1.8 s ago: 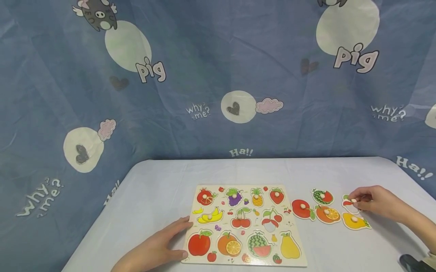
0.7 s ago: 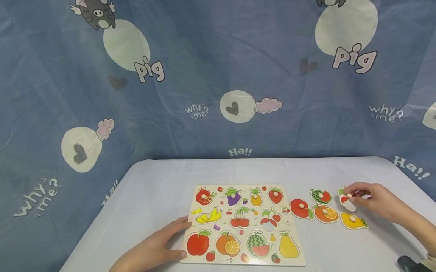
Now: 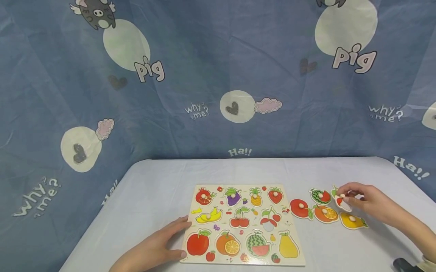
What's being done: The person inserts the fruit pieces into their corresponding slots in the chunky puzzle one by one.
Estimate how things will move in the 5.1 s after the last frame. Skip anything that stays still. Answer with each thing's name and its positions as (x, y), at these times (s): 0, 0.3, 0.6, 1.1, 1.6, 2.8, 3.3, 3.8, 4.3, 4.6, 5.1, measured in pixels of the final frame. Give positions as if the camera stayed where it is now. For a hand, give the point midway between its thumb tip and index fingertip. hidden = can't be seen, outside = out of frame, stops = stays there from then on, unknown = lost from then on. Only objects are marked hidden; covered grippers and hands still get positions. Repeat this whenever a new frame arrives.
red and white lychee puzzle piece: (342, 201) (338, 201) (333, 202) (326, 203) (319, 204) (304, 207) (297, 210) (291, 212) (283, 214) (279, 216) (273, 219)
right hand: (332, 198) (328, 197) (325, 196) (318, 199) (312, 201) (298, 205) (291, 207) (283, 209) (276, 209) (273, 212) (268, 216)

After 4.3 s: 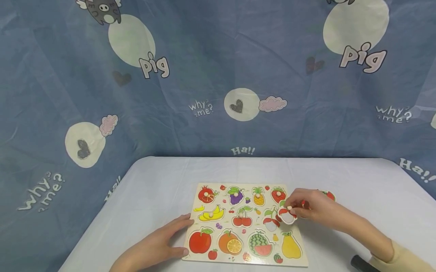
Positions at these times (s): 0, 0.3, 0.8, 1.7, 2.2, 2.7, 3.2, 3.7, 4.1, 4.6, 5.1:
red and white lychee puzzle piece: (287, 214) (282, 216) (276, 219) (272, 220) stops
right hand: (280, 209) (277, 212) (271, 216) (265, 218) (266, 218) (269, 213) (267, 216) (267, 217) (268, 214) (276, 207) (289, 204)

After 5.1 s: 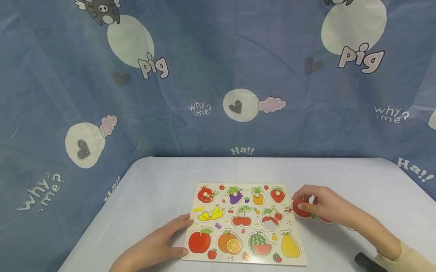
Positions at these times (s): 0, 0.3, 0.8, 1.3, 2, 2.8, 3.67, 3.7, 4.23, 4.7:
red apple puzzle piece: (302, 208) (302, 208) (302, 208) (303, 208) (303, 204) (295, 204) (275, 211) (274, 211) (265, 215) (256, 218)
right hand: (288, 204) (292, 204) (292, 206) (293, 208) (295, 204) (286, 203) (266, 210) (266, 210) (257, 214) (249, 217)

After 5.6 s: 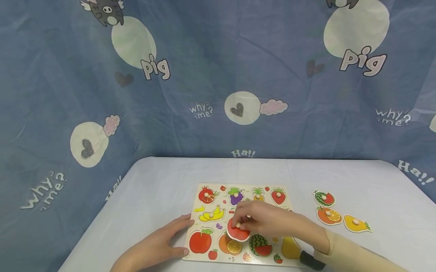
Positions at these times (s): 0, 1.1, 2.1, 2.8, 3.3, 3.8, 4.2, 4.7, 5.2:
red apple puzzle piece: (239, 229) (221, 232) (207, 240) (201, 242) stops
right hand: (230, 228) (212, 230) (199, 237) (193, 238) (192, 239) (192, 239) (192, 239) (193, 239) (197, 232)

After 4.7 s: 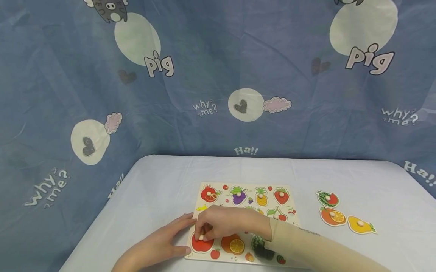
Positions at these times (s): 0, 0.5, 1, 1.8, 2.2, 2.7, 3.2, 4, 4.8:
right hand: (195, 238) (199, 231) (205, 219) (226, 214) (241, 211) (266, 210) (286, 210) (313, 210) (321, 214)

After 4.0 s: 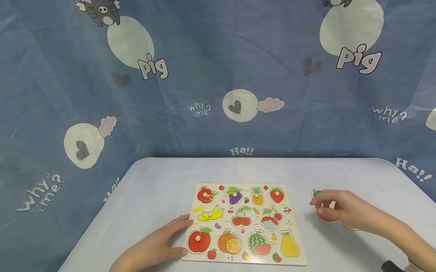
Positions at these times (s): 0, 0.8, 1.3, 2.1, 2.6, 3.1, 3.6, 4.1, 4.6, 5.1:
orange fruit puzzle piece: (327, 215) (327, 215) (326, 213) (320, 212) (315, 214) (308, 217) (299, 220) (289, 224) (279, 227) (271, 231)
right hand: (307, 208) (316, 212) (316, 213) (310, 211) (307, 213) (299, 215) (292, 218) (282, 222) (272, 225) (263, 229)

